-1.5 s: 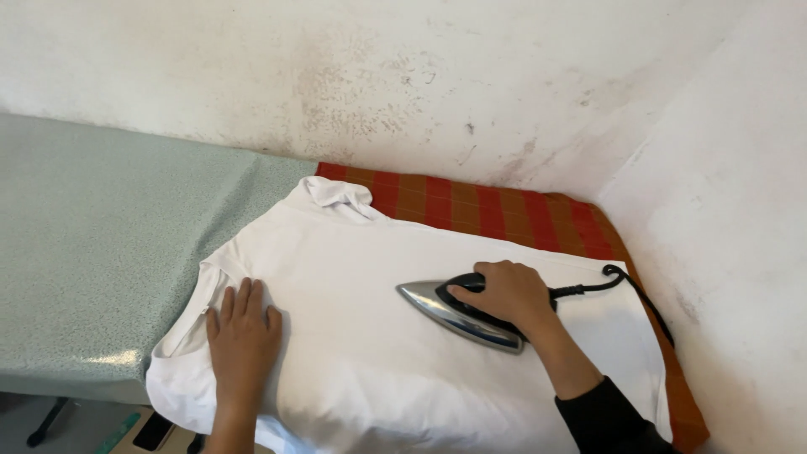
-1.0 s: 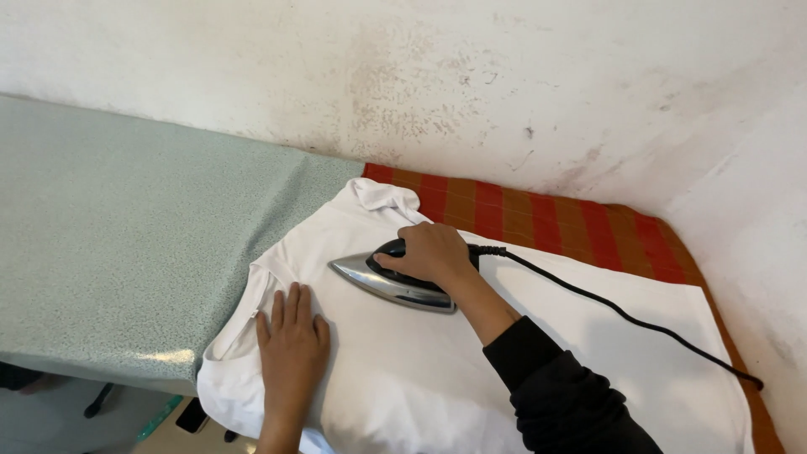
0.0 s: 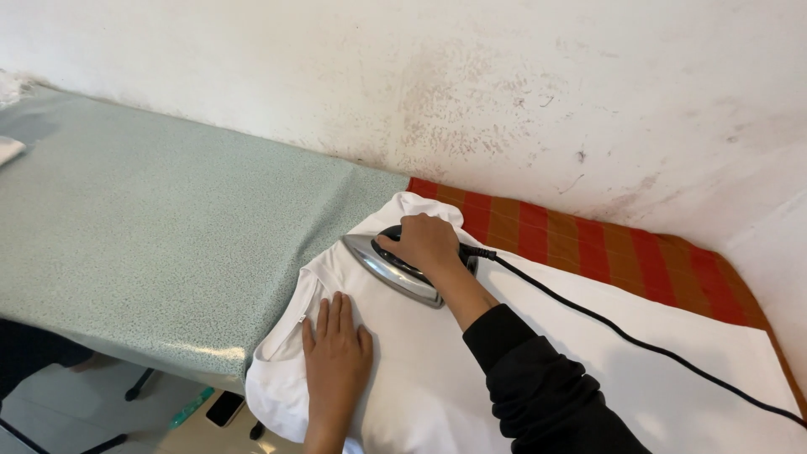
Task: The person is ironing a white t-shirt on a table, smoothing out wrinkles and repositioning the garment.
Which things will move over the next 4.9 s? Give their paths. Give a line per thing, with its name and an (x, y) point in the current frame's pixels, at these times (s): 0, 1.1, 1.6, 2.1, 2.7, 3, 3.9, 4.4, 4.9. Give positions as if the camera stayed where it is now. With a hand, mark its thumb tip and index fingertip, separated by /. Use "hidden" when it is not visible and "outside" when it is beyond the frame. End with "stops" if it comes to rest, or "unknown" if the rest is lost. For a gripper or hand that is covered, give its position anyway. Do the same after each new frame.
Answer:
black and silver iron: (403, 265) (697, 395) outside (618, 411) (484, 375) (444, 362) outside outside (544, 404)
left hand: (359, 329)/(343, 297) (354, 324)/(334, 298) (353, 323)/(334, 298) (354, 323)/(335, 298) (345, 327)/(337, 301) (328, 329)/(332, 302) (369, 323)/(331, 299) stops
right hand: (374, 242)/(412, 250) (675, 350)/(716, 359) (687, 421)/(725, 431) (600, 387)/(636, 389) (461, 366)/(487, 342) (418, 352)/(446, 324) (717, 453)/outside outside (529, 393)/(555, 375)

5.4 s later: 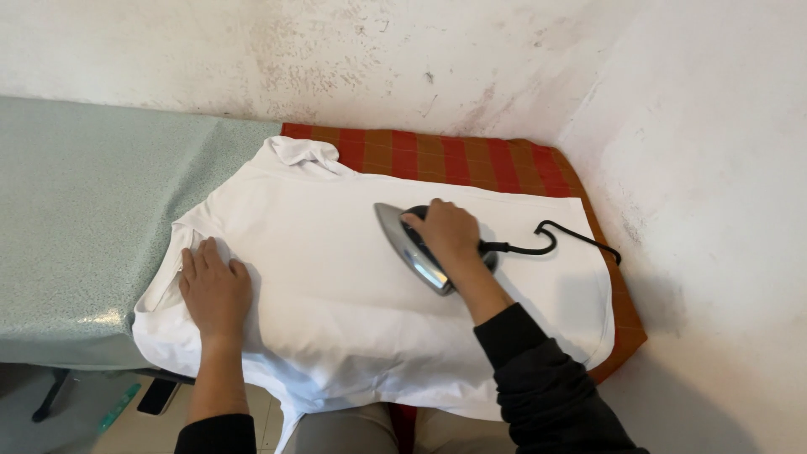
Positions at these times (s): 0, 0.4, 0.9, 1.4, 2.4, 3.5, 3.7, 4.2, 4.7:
black and silver iron: (422, 247) (545, 247) (538, 264) (576, 234) (550, 236) (505, 225) (481, 219) (416, 203) (414, 227)
right hand: (402, 219)/(433, 220) (533, 212)/(567, 225) (525, 231)/(562, 232) (582, 193)/(600, 220) (552, 201)/(575, 215) (497, 194)/(522, 198) (471, 189)/(498, 194) (404, 170)/(429, 174) (394, 207)/(422, 201)

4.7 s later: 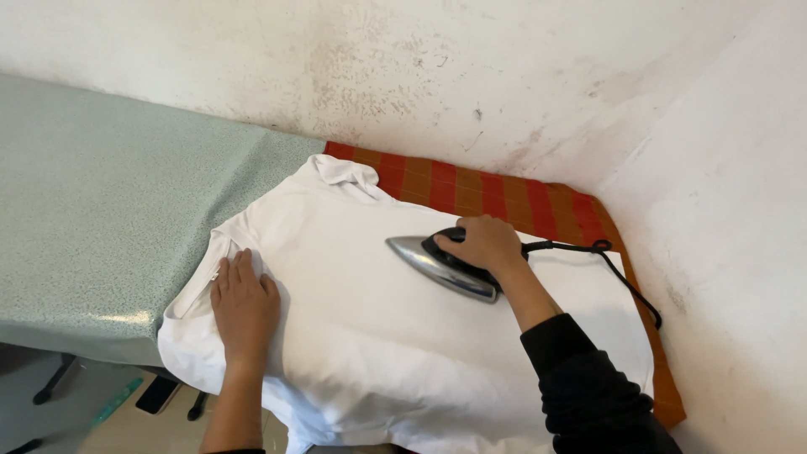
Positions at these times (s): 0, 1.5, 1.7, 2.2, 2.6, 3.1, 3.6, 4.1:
black and silver iron: (449, 264) (301, 218) (324, 226) (459, 274) (597, 311) (549, 348) (442, 317) (359, 294)
left hand: (262, 280)/(247, 255) (275, 277)/(269, 256) (281, 275)/(273, 255) (273, 278)/(270, 253) (272, 275)/(267, 252) (273, 273)/(267, 252) (274, 273)/(267, 252) (241, 276)/(246, 246)
right hand: (433, 242)/(459, 238) (278, 195)/(306, 196) (301, 199)/(329, 202) (442, 242)/(475, 246) (587, 271)/(623, 283) (542, 329)/(570, 334) (434, 307)/(462, 301) (348, 285)/(373, 272)

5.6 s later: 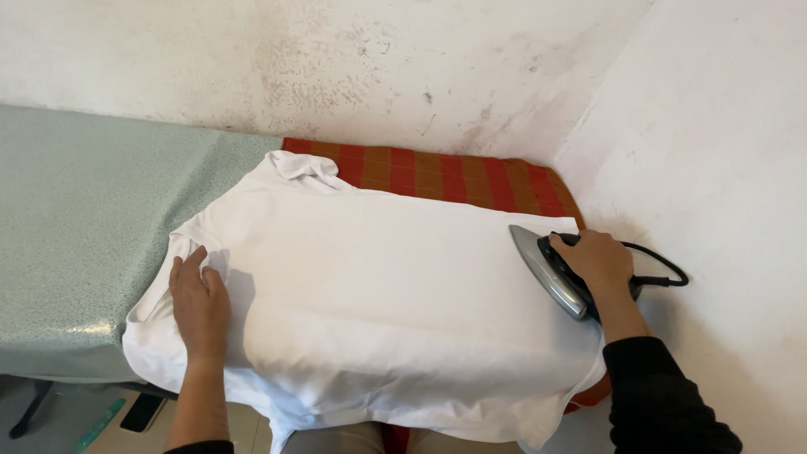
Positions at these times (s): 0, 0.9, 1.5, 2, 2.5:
black and silver iron: (557, 271) (528, 242) (566, 116) (560, 142) (566, 154)
left hand: (203, 271)/(204, 253) (203, 272)/(207, 249) (193, 286)/(183, 261) (193, 274)/(193, 250) (221, 373)/(176, 383)
right hand: (541, 238)/(576, 245) (520, 204)/(543, 236) (575, 127)/(574, 138) (568, 159)/(566, 169) (564, 367)/(605, 349)

